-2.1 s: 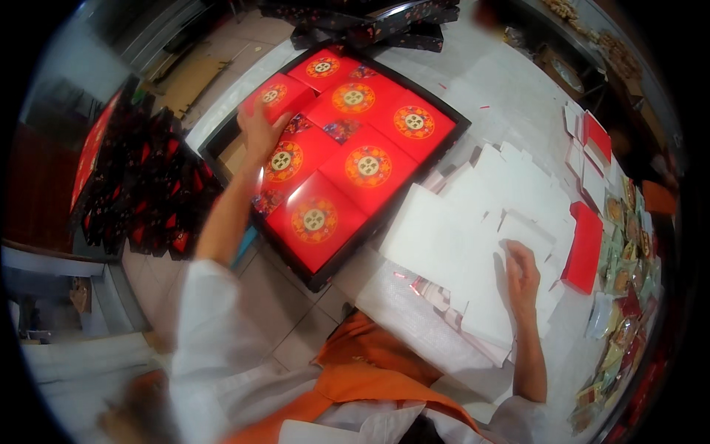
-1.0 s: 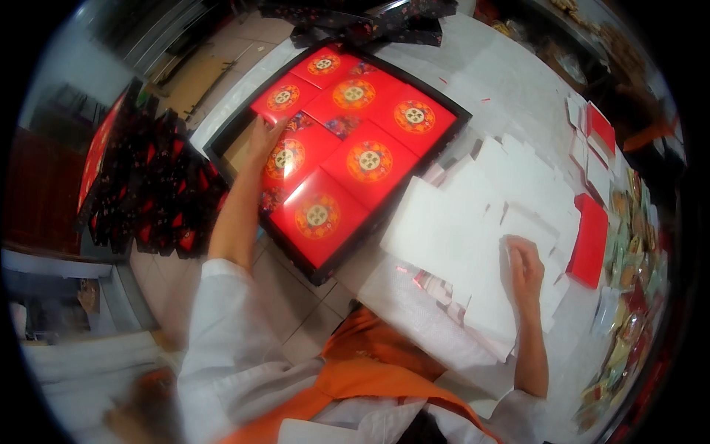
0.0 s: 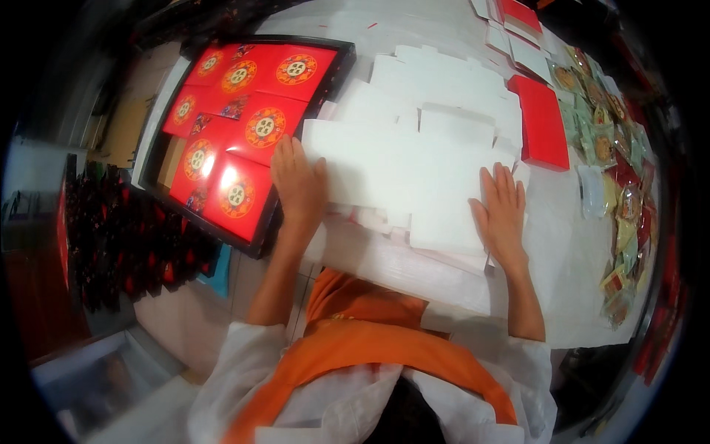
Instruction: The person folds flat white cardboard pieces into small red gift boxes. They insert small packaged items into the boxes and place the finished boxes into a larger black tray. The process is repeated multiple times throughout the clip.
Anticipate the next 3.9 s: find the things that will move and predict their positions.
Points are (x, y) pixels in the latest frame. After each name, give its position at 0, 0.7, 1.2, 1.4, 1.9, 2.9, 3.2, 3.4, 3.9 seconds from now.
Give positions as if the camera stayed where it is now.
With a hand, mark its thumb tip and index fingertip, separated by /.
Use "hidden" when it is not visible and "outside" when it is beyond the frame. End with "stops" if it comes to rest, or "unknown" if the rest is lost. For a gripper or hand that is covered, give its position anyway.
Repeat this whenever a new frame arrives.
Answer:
red and white folding cardboard gift box: (408, 178) (410, 172) (389, 143) (409, 154) (430, 175) (389, 272) (386, 279) (385, 278) (375, 291)
left hand: (320, 162)/(293, 139) (309, 152)/(308, 144) (304, 140)/(306, 114) (316, 147)/(324, 130) (323, 176)/(338, 145) (381, 263)/(369, 261) (382, 273)/(369, 271) (380, 270)/(368, 268) (388, 296)/(389, 284)
right hand: (476, 202)/(488, 171) (477, 200)/(488, 171) (524, 185)/(536, 166) (537, 184)/(538, 166) (551, 207)/(554, 185) (445, 279)/(428, 254) (438, 283)/(426, 256) (436, 286)/(425, 257) (421, 303)/(415, 269)

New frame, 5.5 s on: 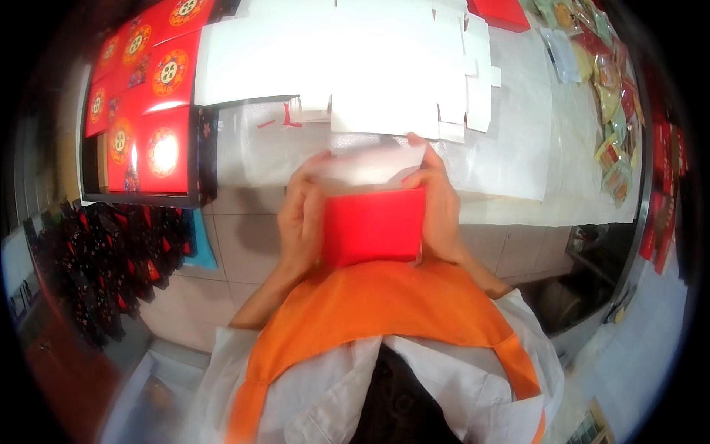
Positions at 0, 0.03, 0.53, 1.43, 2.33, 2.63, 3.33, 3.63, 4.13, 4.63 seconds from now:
red and white folding cardboard gift box: (372, 214) (372, 215) (370, 214) (374, 215) (375, 214) (373, 215) (387, 213) (381, 214) (372, 197) (353, 112)
left hand: (314, 193)/(317, 196) (318, 193)/(317, 195) (336, 183)/(329, 170) (337, 186)/(333, 188) (338, 186)/(335, 186) (332, 190)/(331, 187) (374, 202)/(376, 193) (364, 195)/(364, 184) (332, 188)/(336, 136) (303, 97)/(287, 65)
right hand: (425, 179)/(407, 175) (425, 177)/(407, 176) (415, 173)/(413, 159) (413, 165)/(394, 169) (398, 176)/(386, 172) (397, 173)/(385, 168) (408, 165)/(382, 172) (408, 177)/(380, 179) (454, 165)/(448, 131) (542, 55)/(551, 38)

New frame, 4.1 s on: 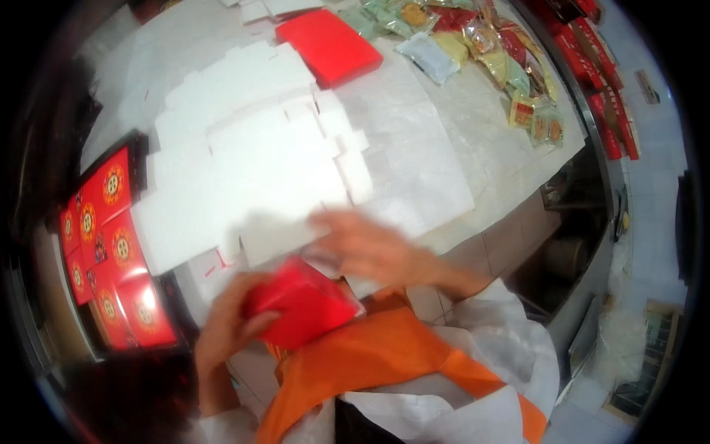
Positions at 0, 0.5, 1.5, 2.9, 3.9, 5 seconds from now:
red and white folding cardboard gift box: (303, 303) (264, 239) (279, 225) (295, 229) (314, 282) (326, 310)
pale blue-white snack packet: (428, 57) (424, 63) (267, 155) (308, 158) hidden hidden
left hand: (270, 310)/(255, 270) (221, 248)/(201, 220) (261, 256)/(235, 257) (264, 251)/(241, 249) (294, 312)/(270, 294) (287, 298)/(282, 293)
right hand: (346, 254)/(325, 232) (416, 67)/(418, 45) (276, 145)/(287, 133) (321, 142)/(330, 138) (334, 253)/(323, 236) (331, 272)/(325, 266)

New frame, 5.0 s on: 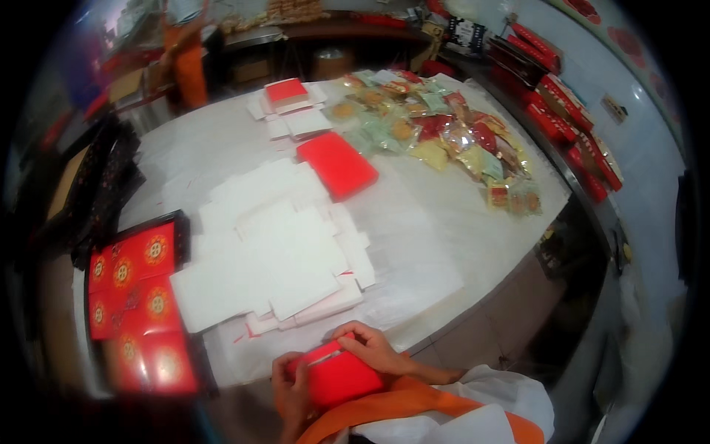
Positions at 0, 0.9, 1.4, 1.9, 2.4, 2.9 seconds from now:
red and white folding cardboard gift box: (337, 374) (321, 352) (242, 338) (98, 378) (103, 361) (105, 358)
left hand: (303, 364)/(299, 359) (295, 385)/(309, 356) (248, 375)/(235, 334) (112, 391)/(86, 367) (116, 376)/(95, 354) (111, 362)/(92, 357)
right hand: (341, 342)/(336, 339) (338, 301)/(338, 306) (255, 253)/(248, 261) (288, 224)/(288, 234) stops

